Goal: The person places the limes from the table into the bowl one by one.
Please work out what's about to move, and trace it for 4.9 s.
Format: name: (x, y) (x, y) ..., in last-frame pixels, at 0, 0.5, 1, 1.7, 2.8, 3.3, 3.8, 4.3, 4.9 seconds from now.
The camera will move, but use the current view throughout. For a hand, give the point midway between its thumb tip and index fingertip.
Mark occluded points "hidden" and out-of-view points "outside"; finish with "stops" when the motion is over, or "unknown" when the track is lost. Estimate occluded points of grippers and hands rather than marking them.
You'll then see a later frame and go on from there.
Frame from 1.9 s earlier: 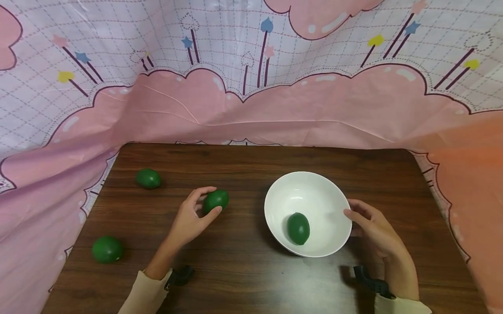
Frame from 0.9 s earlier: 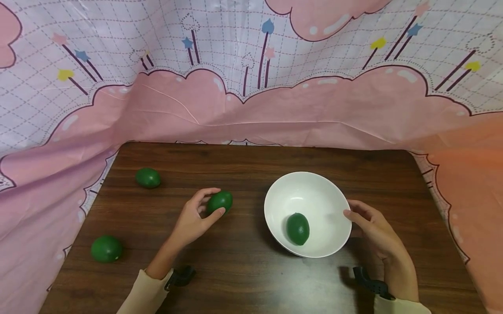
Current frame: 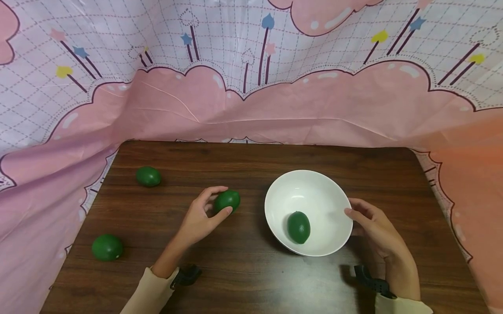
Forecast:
green lime: (227, 201) (232, 200) (231, 198) (234, 196) (244, 198) (250, 197) (254, 199) (258, 198) (263, 199)
left hand: (233, 198) (238, 198) (236, 195) (240, 194) (248, 196) (254, 195) (259, 197) (263, 196) (268, 197)

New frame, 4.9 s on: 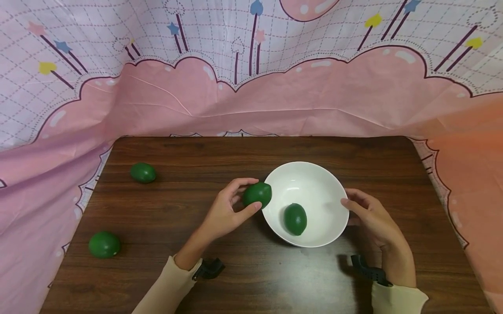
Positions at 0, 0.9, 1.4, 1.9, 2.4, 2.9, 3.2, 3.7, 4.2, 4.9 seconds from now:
green lime: (257, 194) (265, 196) (269, 196) (275, 197) (278, 200) (282, 202) (283, 204) (282, 205) (305, 195) (305, 195)
left hand: (262, 193) (272, 195) (276, 195) (283, 197) (287, 201) (289, 203) (291, 204) (290, 206) (288, 205) (275, 200)

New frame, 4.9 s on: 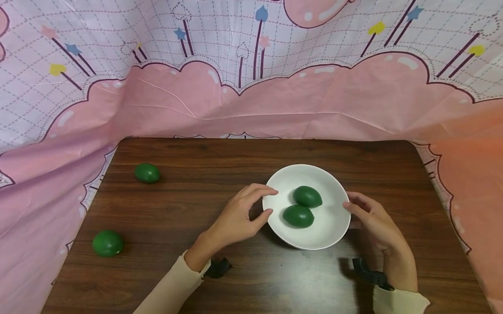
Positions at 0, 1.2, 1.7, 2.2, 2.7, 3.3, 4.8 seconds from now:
left hand: (277, 202) (251, 200) (242, 203) (233, 205) (222, 204) (212, 204) (178, 206)

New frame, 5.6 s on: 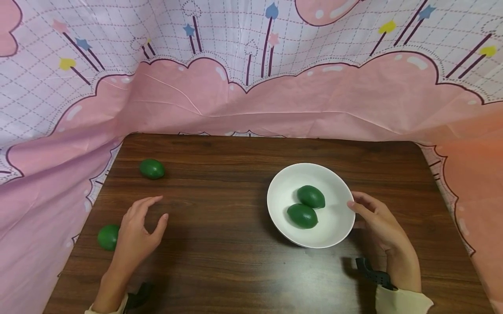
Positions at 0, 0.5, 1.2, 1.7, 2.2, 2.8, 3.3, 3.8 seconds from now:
left hand: (170, 207) (164, 209) (152, 215) (142, 219) (129, 229) stops

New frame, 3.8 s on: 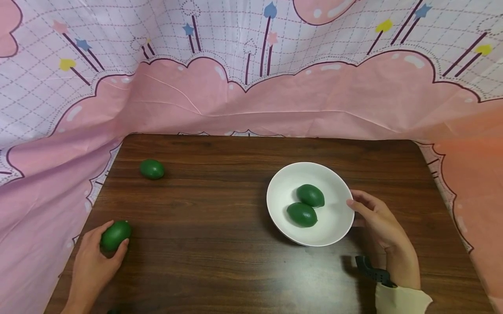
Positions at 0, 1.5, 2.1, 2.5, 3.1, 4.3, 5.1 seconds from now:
green lime: (116, 235) (148, 219) (148, 219) (151, 218) (156, 215) (173, 211) (177, 211)
left hand: (127, 231) (155, 215) (156, 215) (158, 215) (163, 212) (178, 207) (183, 207)

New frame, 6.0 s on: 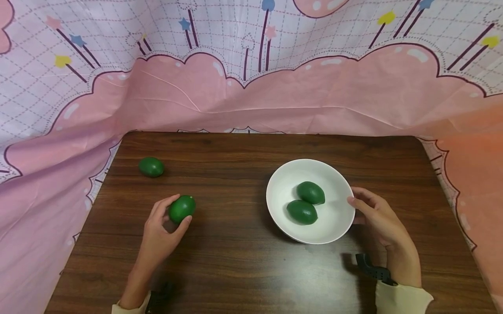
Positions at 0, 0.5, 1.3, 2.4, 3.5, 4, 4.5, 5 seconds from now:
green lime: (182, 208) (184, 208) (184, 207) (196, 206) (206, 205) (211, 204) (215, 204) (219, 203)
left hand: (190, 205) (192, 205) (192, 203) (203, 203) (214, 202) (219, 202) (223, 202) (228, 201)

